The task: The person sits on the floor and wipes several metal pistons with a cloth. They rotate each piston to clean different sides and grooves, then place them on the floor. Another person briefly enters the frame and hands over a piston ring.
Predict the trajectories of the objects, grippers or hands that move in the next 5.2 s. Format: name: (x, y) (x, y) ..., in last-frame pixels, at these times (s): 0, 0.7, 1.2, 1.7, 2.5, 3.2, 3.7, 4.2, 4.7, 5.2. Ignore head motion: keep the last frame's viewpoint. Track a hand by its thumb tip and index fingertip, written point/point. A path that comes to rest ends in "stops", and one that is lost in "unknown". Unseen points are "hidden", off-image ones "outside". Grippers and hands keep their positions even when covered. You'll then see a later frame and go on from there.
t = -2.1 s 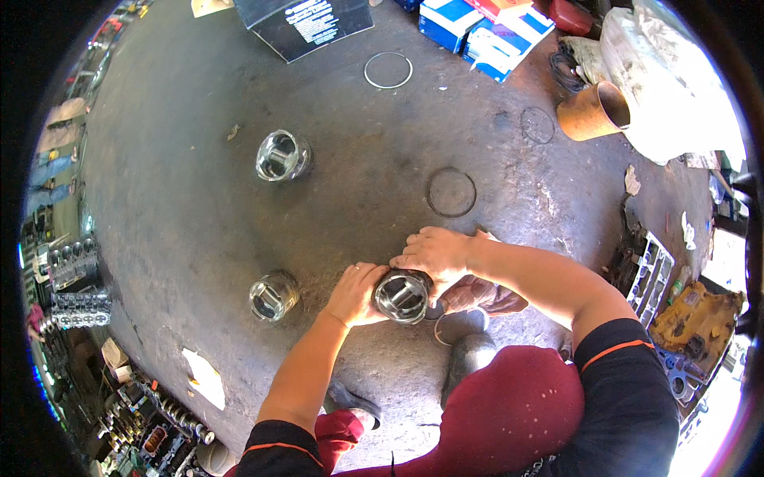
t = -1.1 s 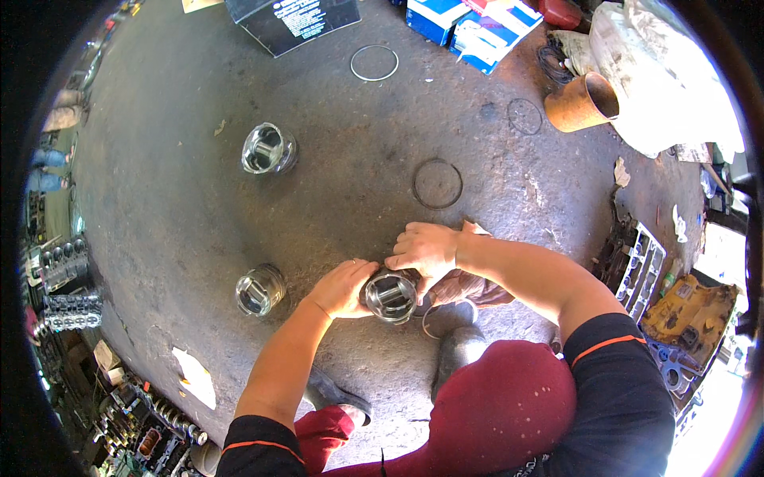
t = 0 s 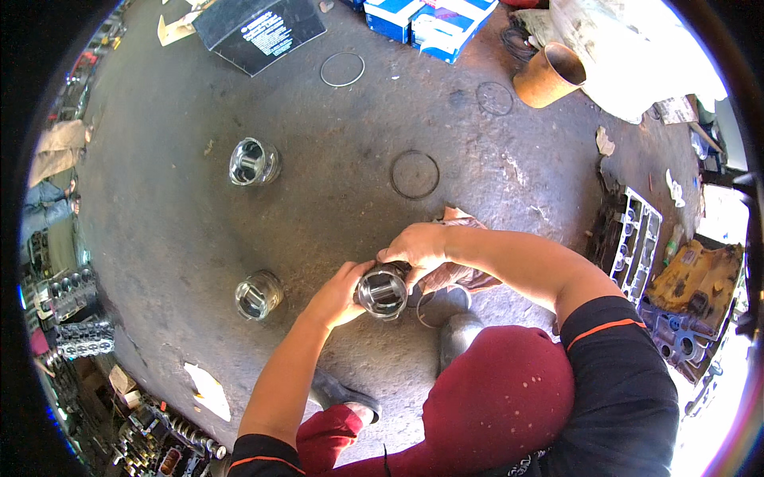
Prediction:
metal piston: (383, 291) (389, 295) (391, 295) (390, 295) (388, 293) (378, 306) stops
left hand: (372, 303)/(373, 264) (373, 303)/(379, 269) (375, 297)/(378, 271) (378, 290)/(376, 269) (373, 281)/(371, 267) (355, 305)/(367, 283) (358, 304)/(369, 283) (356, 303)/(367, 282) (360, 310)/(366, 293) (358, 312)/(368, 293)
right hand: (411, 292)/(383, 264) (414, 294)/(402, 272) (416, 290)/(397, 270) (415, 296)/(401, 275) (443, 242)/(446, 216) (441, 235)/(438, 230) (406, 290)/(395, 277) (407, 288)/(401, 277) (403, 301)/(396, 291) (403, 300)/(400, 289)

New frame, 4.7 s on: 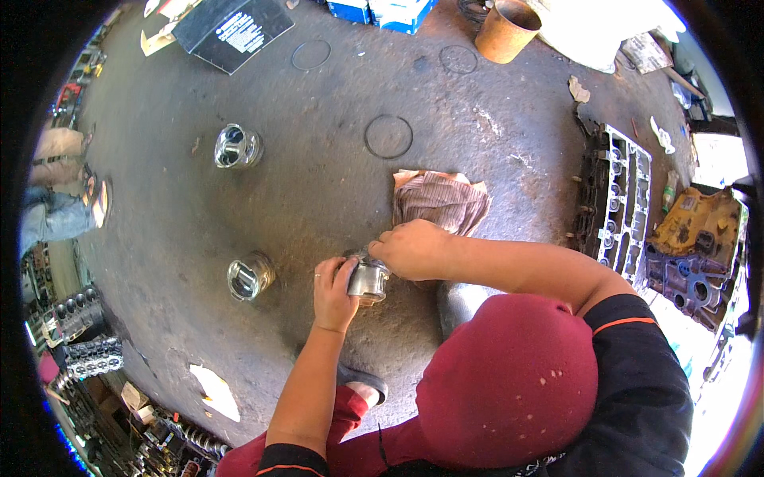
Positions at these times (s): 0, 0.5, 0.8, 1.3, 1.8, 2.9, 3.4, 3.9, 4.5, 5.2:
metal piston: (366, 278) (367, 277) (368, 278) (366, 281) (367, 277) (370, 265) (368, 262) (362, 254) (359, 256) (353, 254)
thin orange-handled tool: hidden hidden (382, 250) hidden hidden (385, 237) (385, 229) (378, 225) (370, 220) hidden
left hand: (352, 281)/(354, 260) (350, 283)/(356, 259) (352, 282)/(353, 261) (355, 284)/(353, 265) (354, 280)/(355, 260) (353, 258)/(366, 236) (346, 250)/(367, 233) (338, 246)/(350, 224) (333, 257)/(353, 231) (370, 273)/(327, 240)
right hand: (391, 261)/(384, 253) (391, 261)/(388, 251) (399, 254)/(389, 246) (392, 269)/(374, 261) (389, 265)/(369, 259) (400, 242)/(389, 238) (397, 237)/(382, 233) (382, 232)/(373, 220) (379, 225)/(366, 217) (364, 242)/(357, 234)

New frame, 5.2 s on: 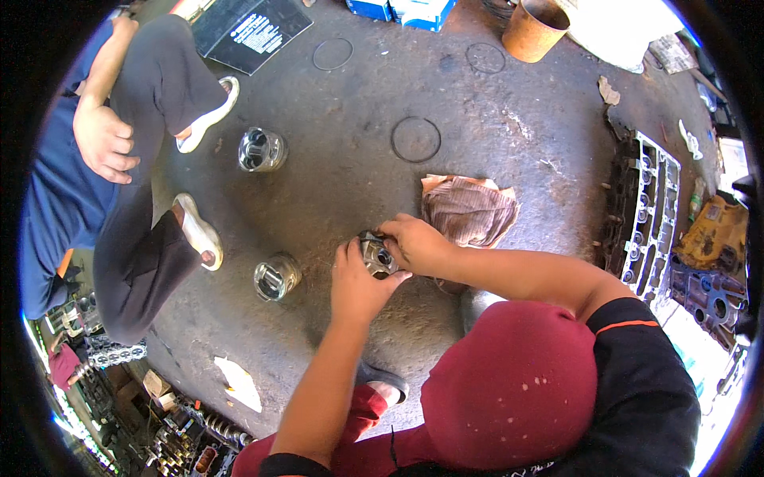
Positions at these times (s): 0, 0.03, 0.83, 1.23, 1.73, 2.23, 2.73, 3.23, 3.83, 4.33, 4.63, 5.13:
metal piston: (380, 254) (379, 250) (372, 259) (361, 256) (368, 250) (361, 249) (362, 246) stops
dirty brown striped rag: (469, 210) (469, 210) (469, 210) (469, 210) (469, 210) (469, 210) (469, 210) (469, 210) (462, 216) (447, 181) (439, 177) (410, 247)
thin orange-handled tool: hidden hidden (392, 236) hidden hidden hidden hidden hidden (410, 235) (410, 235) (410, 235) hidden
left hand: (396, 274)/(353, 239) (397, 270)/(353, 238) (379, 279)/(353, 241) (367, 274)/(341, 234) (379, 281)/(342, 227) (372, 272)/(342, 230) (366, 252)/(337, 225) (372, 243)/(340, 222) (371, 243)/(339, 221) (369, 242)/(337, 220) (372, 243)/(337, 220) (373, 236)/(335, 223)
right hand: (390, 243)/(384, 234) (389, 242)/(383, 234) (384, 249)/(378, 239) (389, 276)/(372, 237) (391, 270)/(386, 230) (384, 267)/(386, 230) (386, 280)/(391, 227) (389, 276)/(401, 229) (431, 211)/(438, 186) (470, 151)/(443, 142) (446, 158)/(425, 144) (385, 251)/(400, 228)

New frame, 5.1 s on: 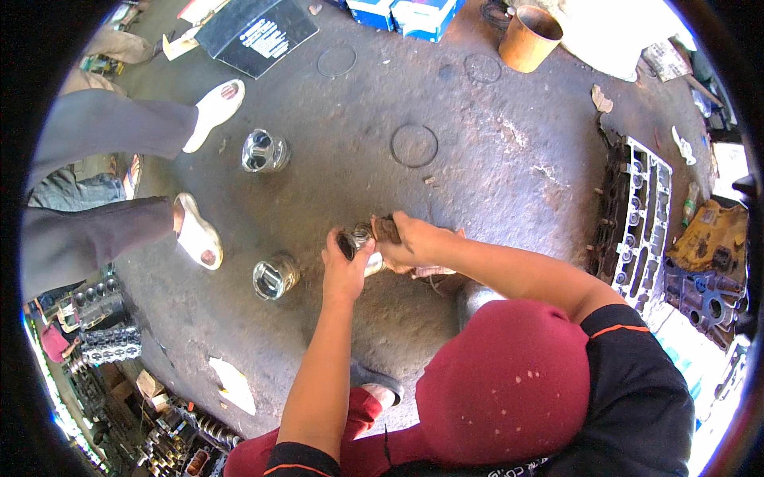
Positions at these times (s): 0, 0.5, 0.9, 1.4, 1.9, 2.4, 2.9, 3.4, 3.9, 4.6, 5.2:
metal piston: (362, 248) (359, 248) (351, 240) (350, 227) (376, 252) (380, 265) (387, 270) (388, 272) stops
dirty brown striped rag: (408, 248) (401, 242) (391, 229) (408, 217) (478, 218) (463, 198) (460, 200) (458, 200) (457, 198) (455, 186) (452, 180)
left hand: (371, 242)/(334, 228) (353, 234)/(338, 231) (344, 230)/(342, 234) (355, 224)/(327, 215) (372, 281)/(385, 238) (373, 293)/(344, 241) (390, 288)/(361, 253) (372, 283)/(377, 240) (383, 292)/(375, 243) stops
right hand: (383, 257)/(397, 235) (384, 271)/(396, 239) (378, 253)/(389, 227) (391, 237)/(395, 218) (430, 259)/(430, 213) (413, 270)/(388, 225) (416, 272)/(394, 238) (419, 282)/(387, 238) (420, 283)/(384, 239) (423, 273)/(378, 243) (425, 268)/(380, 242)

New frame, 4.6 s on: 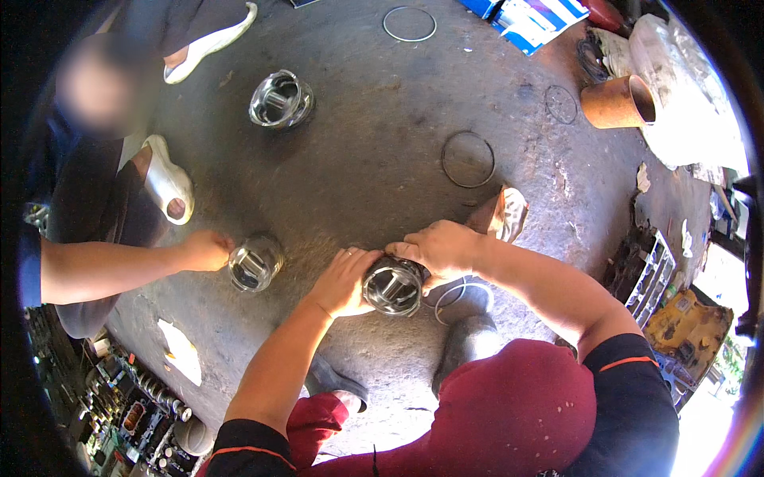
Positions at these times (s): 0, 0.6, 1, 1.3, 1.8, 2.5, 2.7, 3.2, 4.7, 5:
left hand: (377, 299)/(380, 254) (375, 299)/(382, 254) (380, 301)/(384, 251) (385, 300)/(382, 250) (387, 303)/(383, 250) (383, 295)/(387, 250) (384, 296)/(387, 253) (376, 284)/(386, 261) (383, 317)/(389, 260) (394, 310)/(389, 257)
right hand: (428, 295)/(387, 249) (432, 291)/(389, 248) (427, 290)/(392, 246) (425, 293)/(390, 245) (427, 292)/(395, 243) (436, 281)/(396, 244) (434, 284)/(397, 246) (422, 268)/(402, 257) (435, 303)/(406, 253) (433, 299)/(405, 256)

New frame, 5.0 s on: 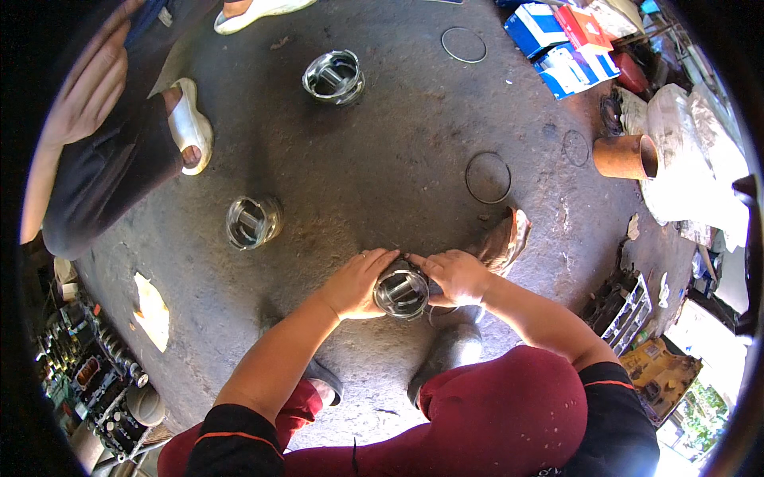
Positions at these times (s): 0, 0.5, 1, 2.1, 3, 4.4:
left hand: (389, 305)/(396, 253) (390, 305)/(399, 256) (383, 297)/(396, 254) (390, 291)/(396, 256) (381, 261)/(380, 255) (385, 283)/(393, 258)
right hand: (428, 302)/(410, 256) (427, 299)/(409, 249) (427, 303)/(405, 249) (419, 295)/(410, 255) (421, 272)/(423, 261) (423, 280)/(415, 264)

